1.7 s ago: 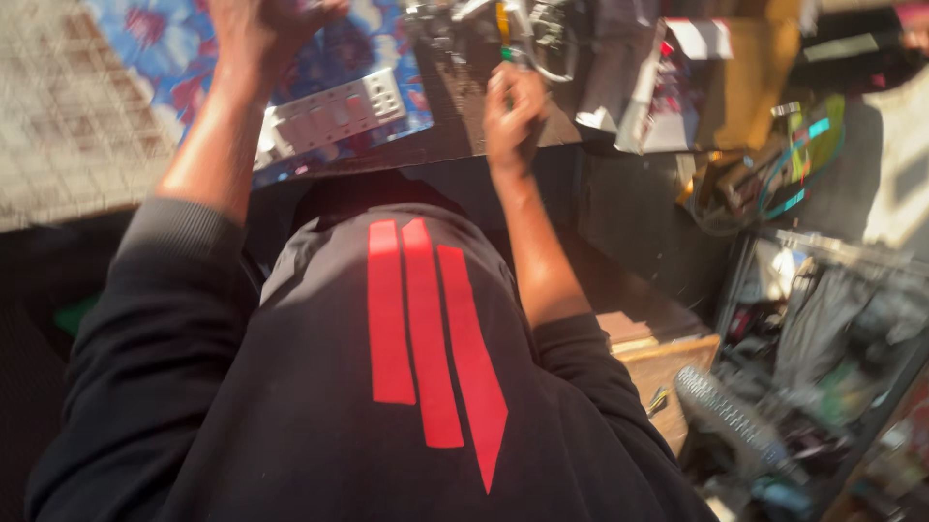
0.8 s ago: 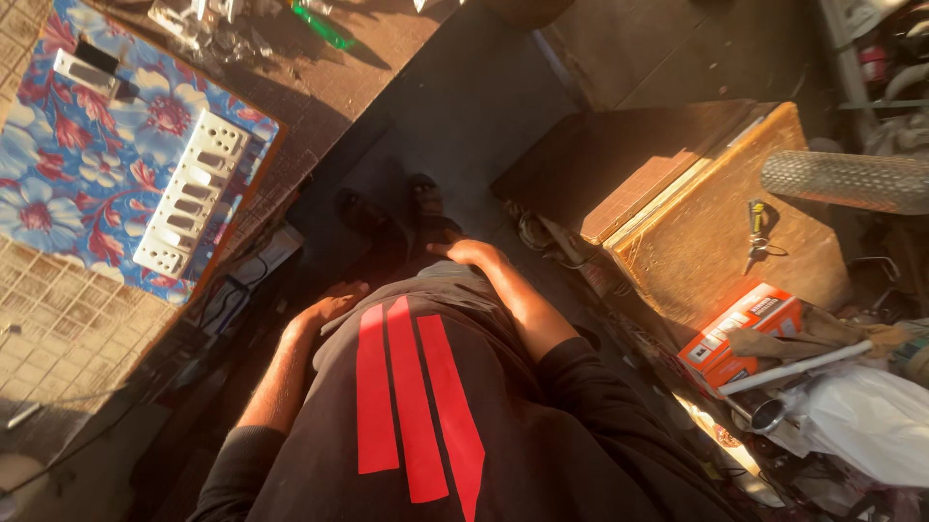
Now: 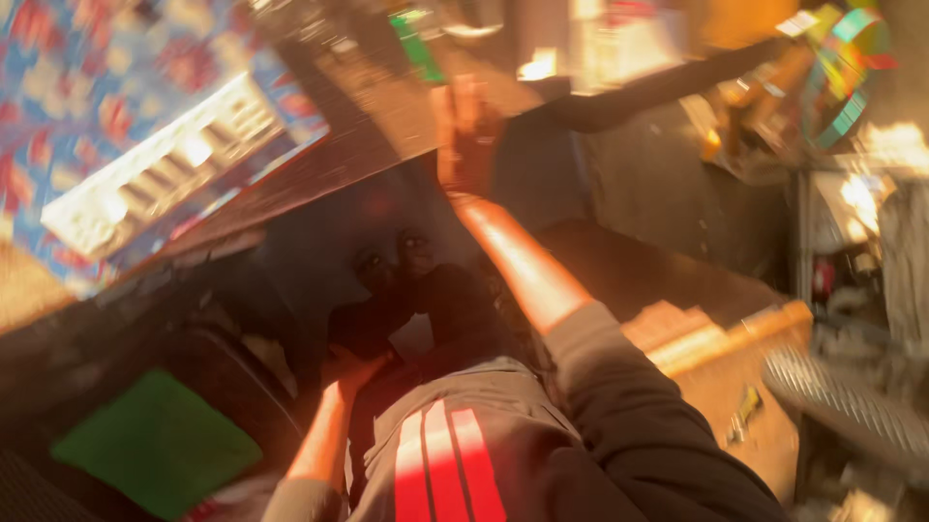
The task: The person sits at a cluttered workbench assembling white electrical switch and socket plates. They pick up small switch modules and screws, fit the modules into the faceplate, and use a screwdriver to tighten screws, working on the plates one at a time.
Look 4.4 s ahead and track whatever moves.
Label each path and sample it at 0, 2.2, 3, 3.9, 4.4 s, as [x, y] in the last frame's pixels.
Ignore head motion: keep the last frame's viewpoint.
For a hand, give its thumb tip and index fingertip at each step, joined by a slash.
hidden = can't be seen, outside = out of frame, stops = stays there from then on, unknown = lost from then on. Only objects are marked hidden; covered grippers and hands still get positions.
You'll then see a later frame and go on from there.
red fan regulator box: hidden [324, 217] [333, 227] [347, 229] [360, 232]
left hand: [389, 353]/[332, 339] [364, 249]/[356, 238] [325, 252]/[310, 228] [314, 259]/[318, 235] [339, 265]/[316, 228]

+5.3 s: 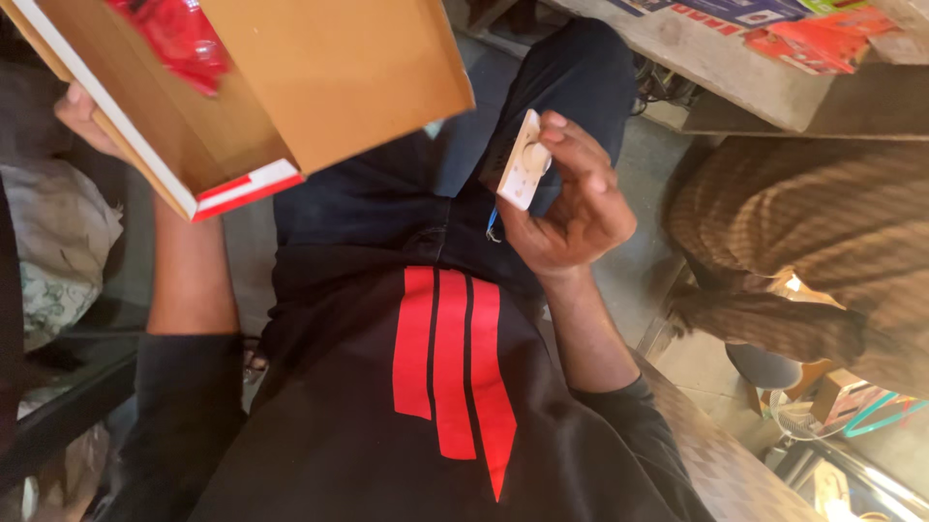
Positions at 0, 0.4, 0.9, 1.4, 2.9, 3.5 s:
red fan regulator box: [203, 94] [241, 73] hidden hidden hidden hidden
white fan regulator with black back: [518, 160] [532, 127] [435, 171] [541, 112] hidden hidden
left hand: [95, 79]/[133, 64] [114, 29]/outside unknown
right hand: [494, 173]/[596, 175] [496, 151]/[537, 89] [406, 196]/[415, 134] [519, 137]/[549, 100] unknown

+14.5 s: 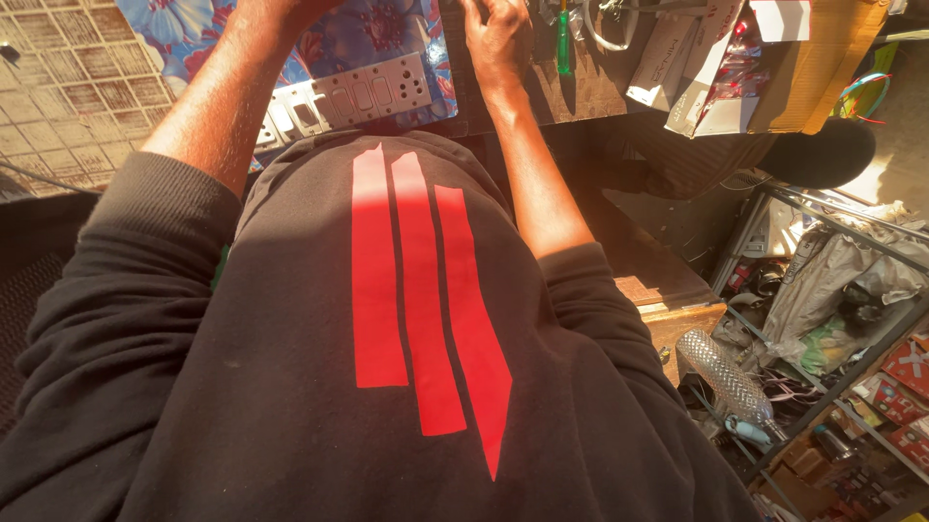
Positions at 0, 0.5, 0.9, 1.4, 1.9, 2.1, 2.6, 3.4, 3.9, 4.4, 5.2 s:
green and yellow screwdriver: [563, 36] [563, 36] [563, 36] [563, 36] [566, 2] [575, 46] [608, 43] [622, 15] [616, 32] outside [599, 10]
small metal screw: hidden hidden outside [468, 35] outside outside outside outside outside outside outside
right hand: outside outside outside [474, 38]/[463, 40] [540, 3]/outside [549, 47]/[556, 13] [565, 34]/[562, 13] [559, 3]/outside outside outside [547, 3]/outside

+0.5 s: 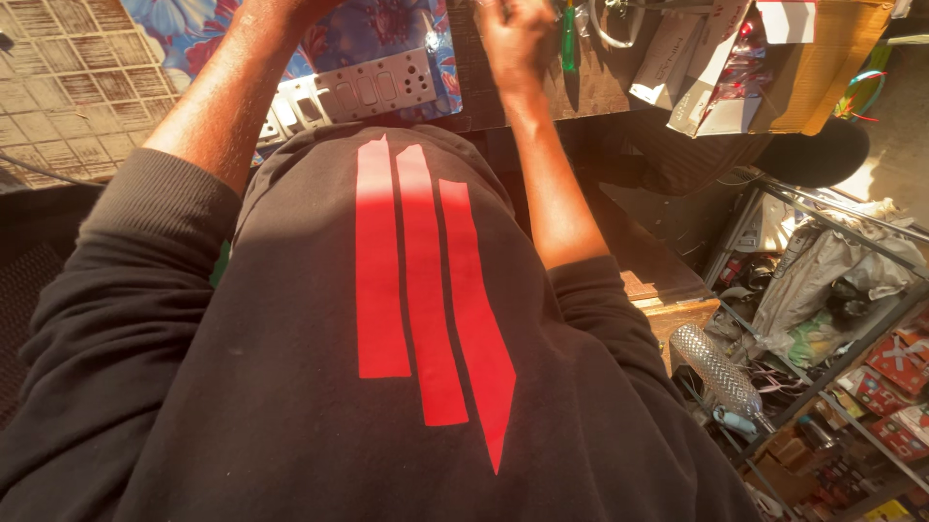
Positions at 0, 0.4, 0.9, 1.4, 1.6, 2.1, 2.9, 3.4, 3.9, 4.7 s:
green and yellow screwdriver: [569, 32] [569, 32] [569, 32] outside [581, 43] [616, 42] [630, 13] [626, 32] outside [608, 8]
small metal screw: hidden outside [471, 27] outside outside outside outside outside outside outside
right hand: outside outside [478, 31]/[466, 33] outside [553, 42]/[561, 7] [571, 30]/[568, 9] outside outside outside outside

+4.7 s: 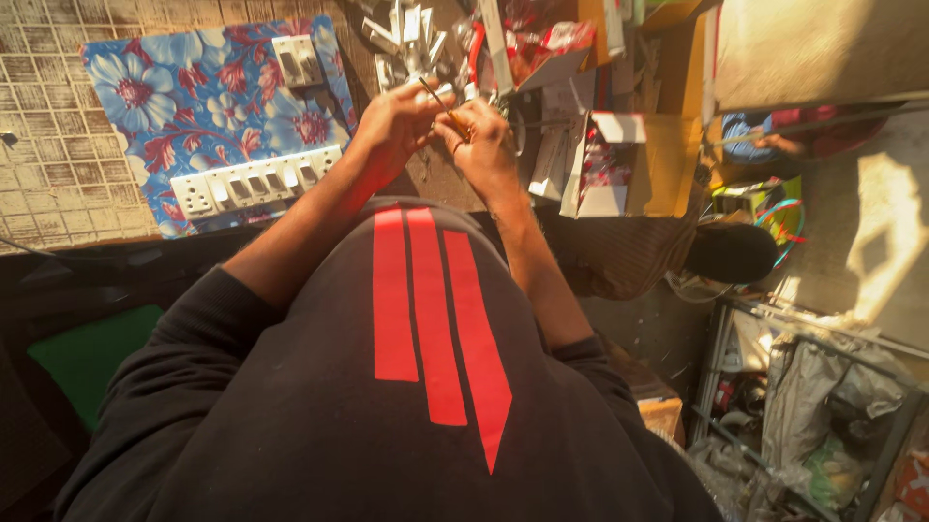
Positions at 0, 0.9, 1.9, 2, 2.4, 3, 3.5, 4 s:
green and yellow screwdriver: [456, 122] [403, 158] [355, 111] [356, 102] [348, 31] [343, 26] [339, 11] [333, 10]
small metal screw: [425, 83] hidden [336, 115] [341, 107] [334, 42] [324, 38] stops
left hand: [426, 94]/[441, 85] [350, 84]/[402, 96] [328, 120]/[331, 106] [320, 103]/[326, 95] [335, 102]/[302, 25] [335, 91]/[313, 49] [338, 86]/[319, 40] [334, 55]/[322, 30]
right hand: [440, 126]/[442, 115] [395, 164]/[395, 155] [334, 124]/[345, 123] [335, 106]/[344, 108] [323, 35]/[335, 42] [320, 32]/[334, 39] [320, 31]/[331, 30] [308, 21]/[320, 22]

